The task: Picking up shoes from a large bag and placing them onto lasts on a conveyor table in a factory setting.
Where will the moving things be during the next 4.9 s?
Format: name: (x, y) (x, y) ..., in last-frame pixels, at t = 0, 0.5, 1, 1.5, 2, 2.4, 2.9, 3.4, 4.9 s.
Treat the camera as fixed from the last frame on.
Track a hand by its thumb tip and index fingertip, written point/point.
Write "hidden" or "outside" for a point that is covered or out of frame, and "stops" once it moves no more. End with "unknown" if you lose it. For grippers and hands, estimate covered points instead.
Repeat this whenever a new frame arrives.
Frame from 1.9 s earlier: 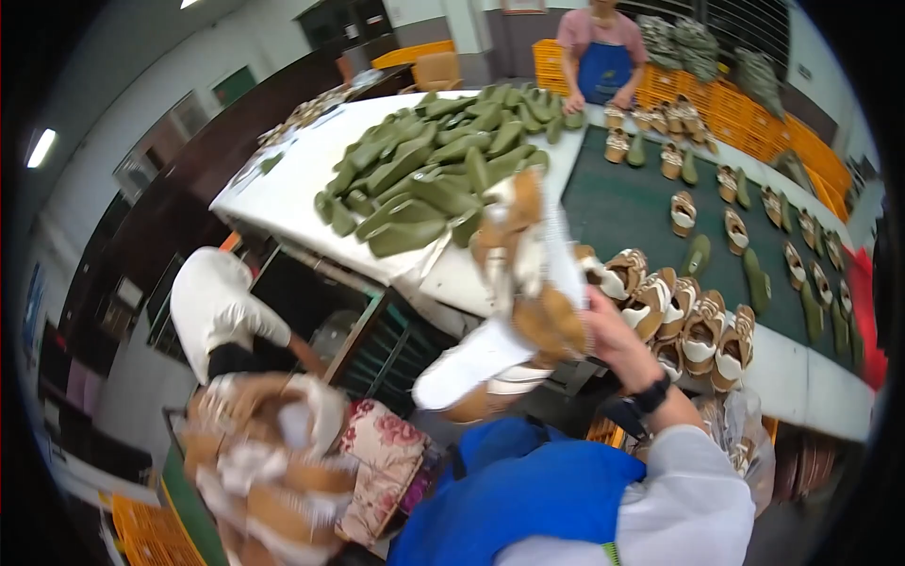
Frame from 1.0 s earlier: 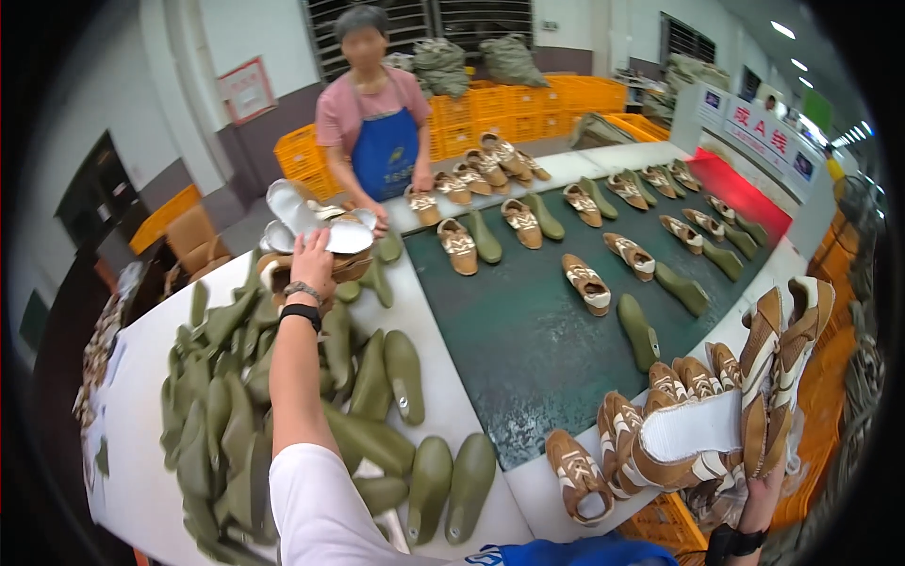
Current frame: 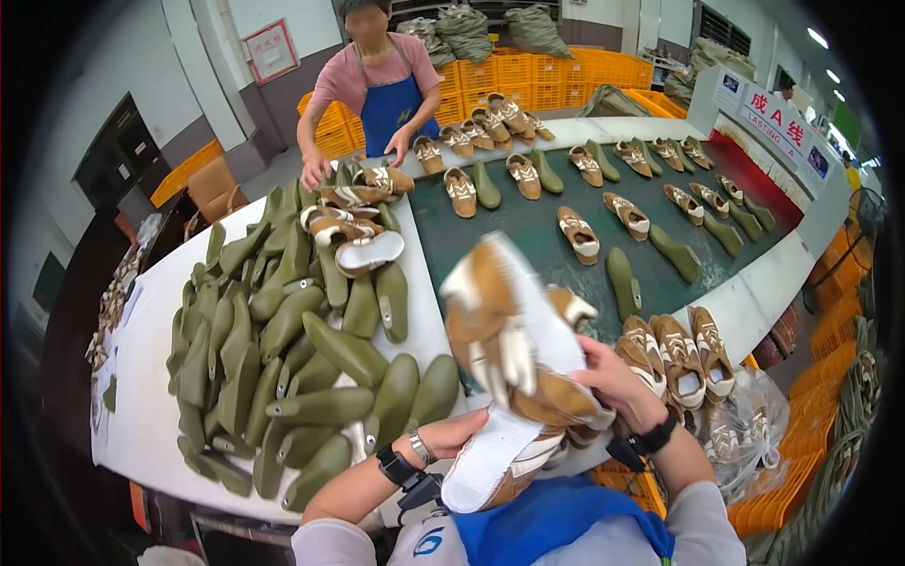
bunch of brown and white shoes: (516, 368) (466, 403) (430, 407) (478, 395) (510, 408) (531, 419) (513, 413) (555, 425) (477, 392)
left hand: (484, 406)/(518, 414) (491, 450)/(482, 431) (445, 448)/(440, 424) (402, 406)/(404, 386) (437, 438)/(442, 394) (443, 446)/(446, 405) (462, 459)/(469, 438) (446, 415)/(439, 389) (452, 423)/(442, 389)
right hand: (568, 378)/(556, 342) (538, 387)/(517, 349) (488, 436)/(472, 385) (553, 368)/(570, 347) (587, 389)/(540, 377) (576, 461)/(540, 413) (581, 446)/(545, 427) (607, 410)/(603, 404) (524, 398)/(516, 366)

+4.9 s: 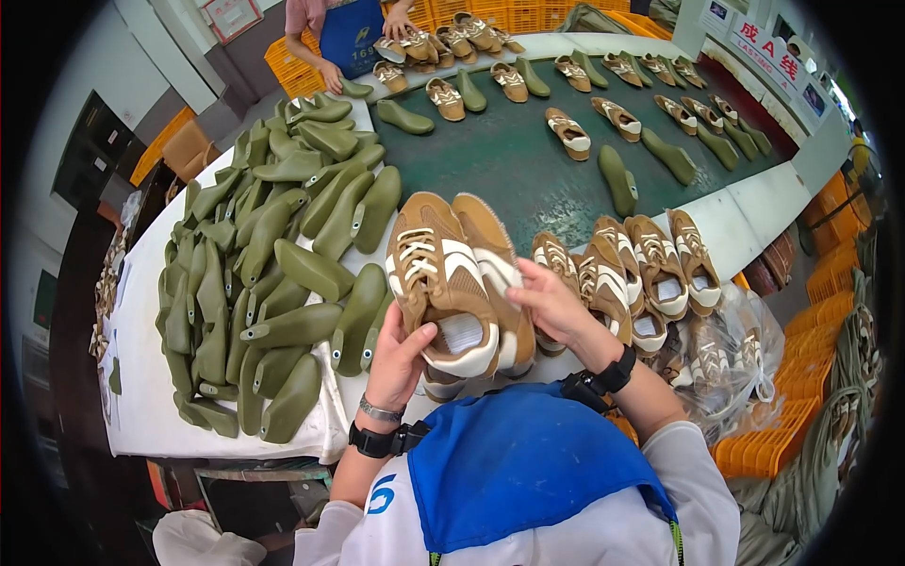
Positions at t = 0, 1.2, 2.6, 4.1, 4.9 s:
bunch of brown and white shoes: (455, 290) (432, 294) (463, 321) (483, 361) (464, 328)
brown sneaker with white stripes: (438, 283) (391, 285) (384, 257) (299, 156) (299, 156)
brown sneaker with white stripes: hidden (468, 292) (494, 307) (530, 306) (452, 314)
green plastic shoe last: (358, 318) hidden hidden hidden (396, 295)
left hand: (429, 324)/(417, 289) (382, 325)/(366, 286) (358, 251)/(333, 232) (464, 276)/(454, 241) (386, 337)/(371, 302)
right hand: (507, 294)/(496, 260) (486, 309)/(480, 271) (492, 270)/(482, 232) (603, 286)/(591, 282) (511, 373)/(492, 353)

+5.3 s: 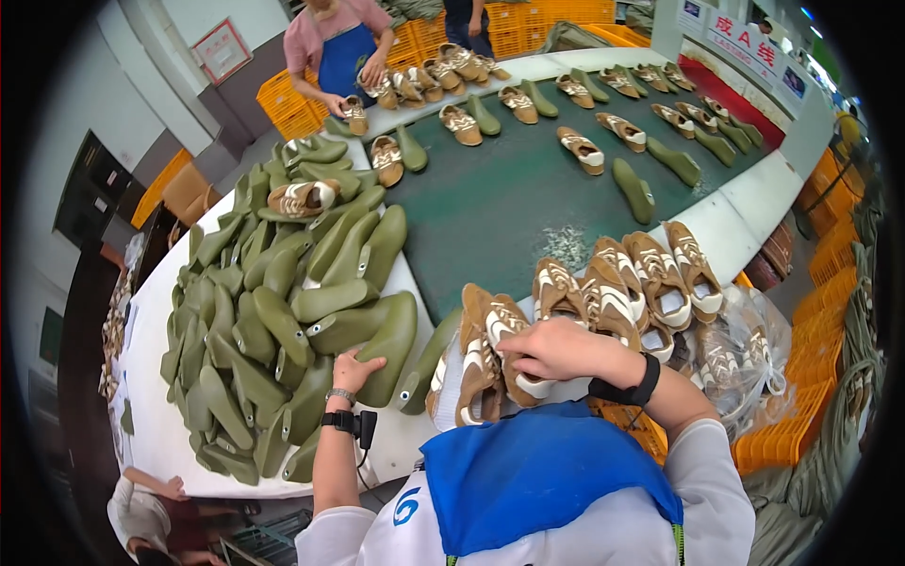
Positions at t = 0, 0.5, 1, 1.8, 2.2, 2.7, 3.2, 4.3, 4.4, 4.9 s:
green plastic shoe last: (387, 347) (430, 316) (573, 194) (569, 194) (575, 206) (586, 197) (598, 197) stops
green plastic shoe last: (427, 364) (427, 364) (446, 333) (423, 230) (469, 224) (484, 226) stops
brown sneaker with white stripes: hidden hidden (503, 357) (503, 357) (503, 357) (503, 357) (508, 330) (416, 235) (425, 216) (422, 213)
brown sneaker with white stripes: (559, 294) (559, 294) (559, 294) (559, 294) (559, 294) (559, 294) (558, 297) (550, 163) (545, 172) (524, 177)
left hand: (382, 359)/(368, 352) (404, 375)/(396, 348) (424, 393)/(407, 370) (393, 289)/(375, 276) (473, 255)/(454, 230) (453, 255)/(450, 230) (537, 388)/(546, 339) (424, 237)/(422, 228) (438, 233)/(435, 224) (430, 231)/(430, 208)
right hand: (521, 366)/(502, 348) (445, 307)/(429, 311) (578, 180)/(567, 197) (567, 224)/(559, 201) (587, 224)/(571, 201) (603, 211)/(596, 206) (553, 355)/(543, 324) (562, 168)/(561, 161) (553, 181)/(551, 172) (548, 203)/(536, 183)

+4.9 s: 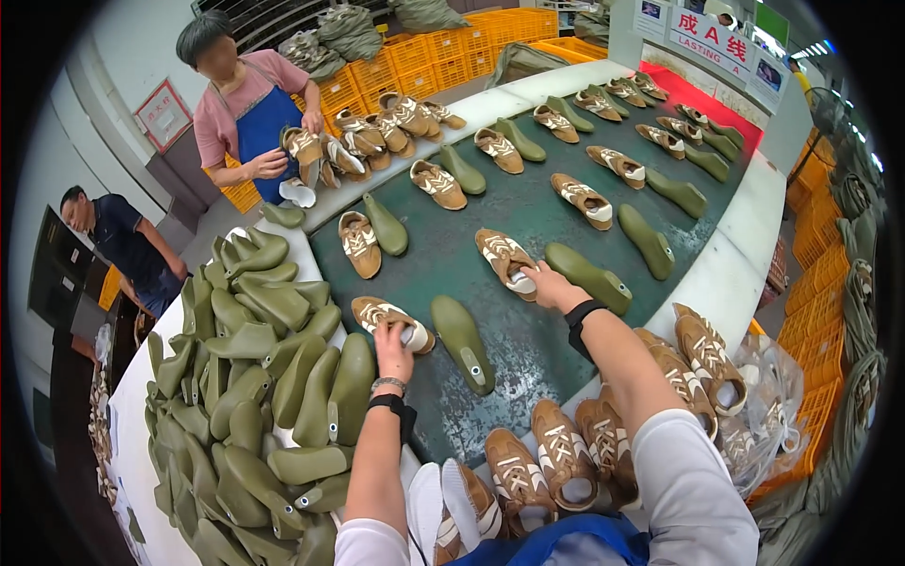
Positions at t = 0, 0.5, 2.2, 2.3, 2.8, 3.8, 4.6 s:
brown sneaker with white stripes: (392, 324) (409, 314) (409, 314) (409, 314) (409, 314) (432, 280) (453, 284)
brown sneaker with white stripes: (508, 263) (545, 257) stops
green plastic shoe last: (351, 388) (351, 388) (351, 388) (351, 388) (351, 388) (351, 388) (417, 379)
left hand: (406, 349)/(401, 324) (434, 512)/(425, 478) (479, 526)/(490, 514) (478, 528)/(487, 513) (432, 517)/(404, 485) (460, 542)/(422, 499) unknown
right hand: (541, 295)/(523, 270) (635, 397)/(600, 372) (552, 514)/(550, 508) (554, 517)/(551, 511) (616, 522)/(593, 503) (421, 324)/(428, 314) (444, 411)/(437, 408)

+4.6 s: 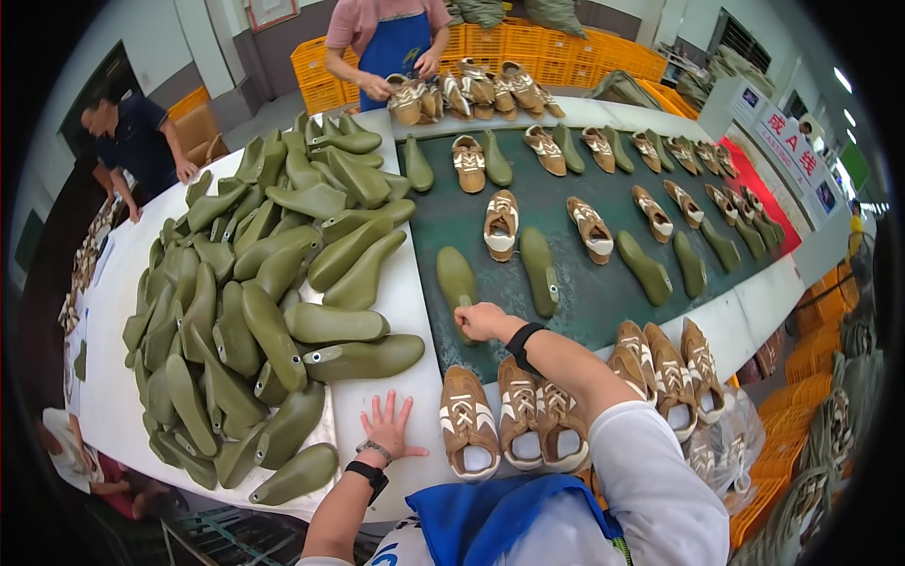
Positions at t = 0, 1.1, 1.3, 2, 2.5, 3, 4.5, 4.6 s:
green plastic shoe last: (457, 287) (498, 298) stops
brown sneaker with white stripes: (617, 410) (617, 410) (619, 409) (578, 410) (567, 377) (472, 394) (431, 478) (429, 463)
right hand: (469, 324)/(463, 320) (799, 406)/(787, 392) (637, 457)/(631, 442) (650, 421)/(622, 418) (563, 451)/(566, 431) (541, 447)/(538, 424) (534, 423)/(530, 398) (538, 424)/(533, 398)

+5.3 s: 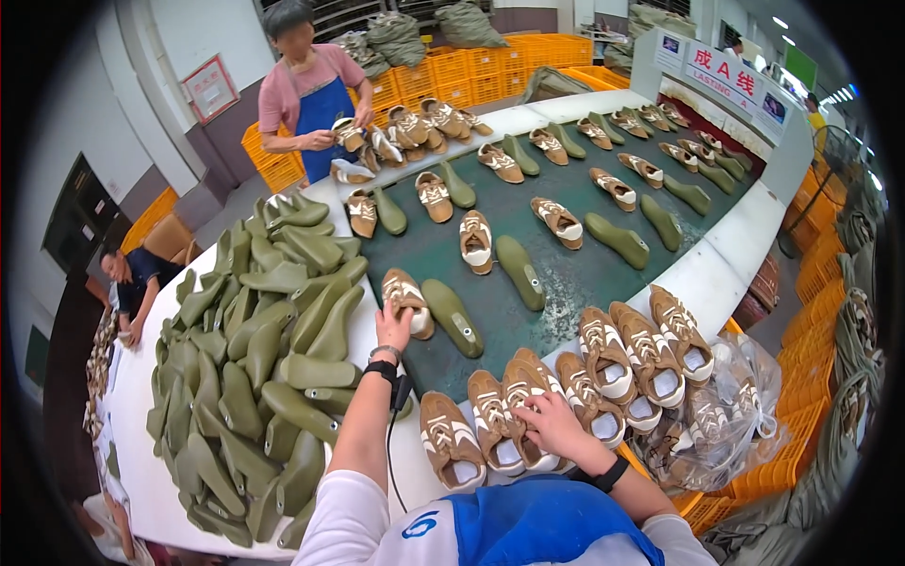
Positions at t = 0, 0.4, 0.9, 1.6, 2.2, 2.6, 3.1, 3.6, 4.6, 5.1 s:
green plastic shoe last: (320, 372) (320, 372) (320, 372) (320, 372) (320, 372) (320, 372) (320, 368) (391, 398) stops
green plastic shoe last: (300, 412) (300, 412) (300, 412) (300, 412) (300, 412) (300, 412) (300, 412) (300, 412) (323, 372) (336, 423)
left hand: (411, 312)/(390, 299) (423, 349)/(415, 331) (385, 449)/(377, 427) (472, 465)/(472, 439) (456, 451)/(453, 430) (401, 427)/(398, 409) (339, 404)/(321, 382) (400, 406)/(380, 420) (346, 382)/(303, 376) (313, 435)/(333, 423)
right hand: (530, 432)/(517, 412) (528, 441)/(516, 415) (638, 170)/(616, 174) (593, 353)/(577, 338) (540, 463)/(536, 438) (543, 468)/(537, 440) (543, 465)/(539, 436) (543, 464)/(539, 437) (531, 463)/(530, 435) (525, 464)/(520, 437)

